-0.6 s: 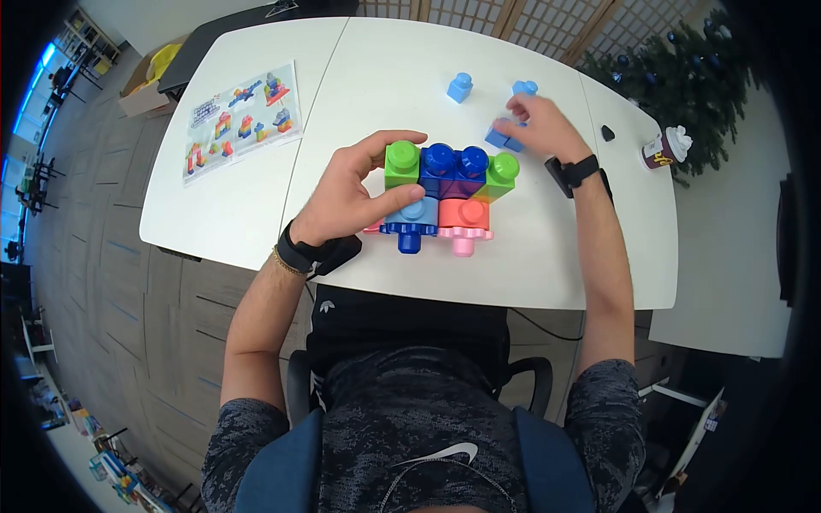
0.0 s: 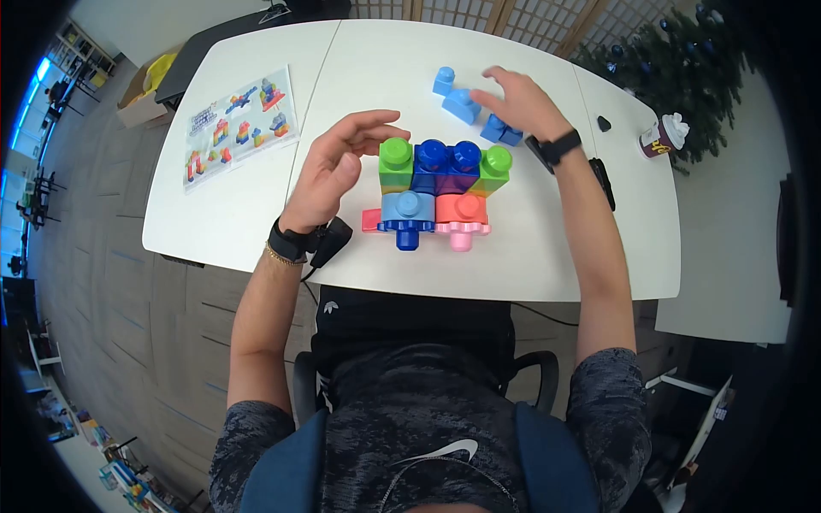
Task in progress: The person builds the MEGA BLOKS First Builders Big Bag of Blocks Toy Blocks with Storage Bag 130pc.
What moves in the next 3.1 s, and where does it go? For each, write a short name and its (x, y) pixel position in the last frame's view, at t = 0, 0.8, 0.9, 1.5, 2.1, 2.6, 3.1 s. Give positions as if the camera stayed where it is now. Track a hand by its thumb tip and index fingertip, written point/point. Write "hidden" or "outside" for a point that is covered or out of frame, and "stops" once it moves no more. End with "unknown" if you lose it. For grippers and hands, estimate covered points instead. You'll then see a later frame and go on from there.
medium blue two-stud block: (502, 130) (444, 148) (444, 150) (460, 149) (454, 160) (452, 168) (452, 168)
light blue curved block: (462, 105) (461, 84) (460, 81) (459, 64) (461, 128) stops
small light blue single-stud block: (444, 81) (444, 81) (444, 81) (444, 81) (444, 81) (441, 82) (484, 87)
left hand: (358, 158)/(393, 110) (419, 188)/(420, 133) (421, 190)/(422, 135) (456, 182)/(459, 127) (448, 187)/(453, 119) (402, 232)/(384, 125) (408, 244)/(386, 137)
right hand: (480, 95)/(486, 72) (432, 177)/(444, 139) (431, 170)/(447, 133) (462, 83)/(472, 69) (484, 163)/(480, 116) (437, 82)/(434, 65) (484, 112)/(453, 59)

